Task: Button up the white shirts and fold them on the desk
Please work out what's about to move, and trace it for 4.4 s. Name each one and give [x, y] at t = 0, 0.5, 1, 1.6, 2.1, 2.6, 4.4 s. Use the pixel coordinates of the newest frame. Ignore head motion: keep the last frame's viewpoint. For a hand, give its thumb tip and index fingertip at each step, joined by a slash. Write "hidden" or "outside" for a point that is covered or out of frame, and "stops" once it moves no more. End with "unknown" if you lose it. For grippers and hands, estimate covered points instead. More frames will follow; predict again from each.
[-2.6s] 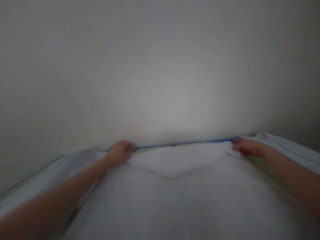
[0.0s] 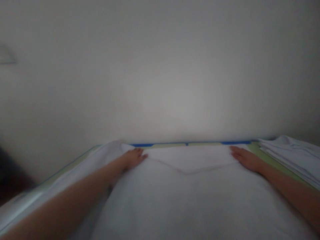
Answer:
white shirt: [190, 190] [191, 185] [192, 188] [195, 199] [199, 208] [197, 181] [185, 177]
left hand: [146, 157]/[144, 151] [139, 151]/[142, 151] [144, 156]/[148, 147] outside outside [142, 164]/[145, 164] [140, 171]/[141, 169]
right hand: [233, 156]/[230, 150] [233, 156]/[231, 149] [235, 165]/[230, 152] outside/[297, 208] unknown

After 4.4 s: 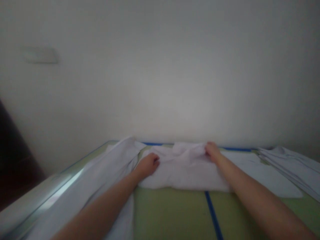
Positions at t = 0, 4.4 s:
white shirt: [198, 171] [206, 168]
left hand: [158, 162]/[158, 162] [163, 168]/[166, 164]

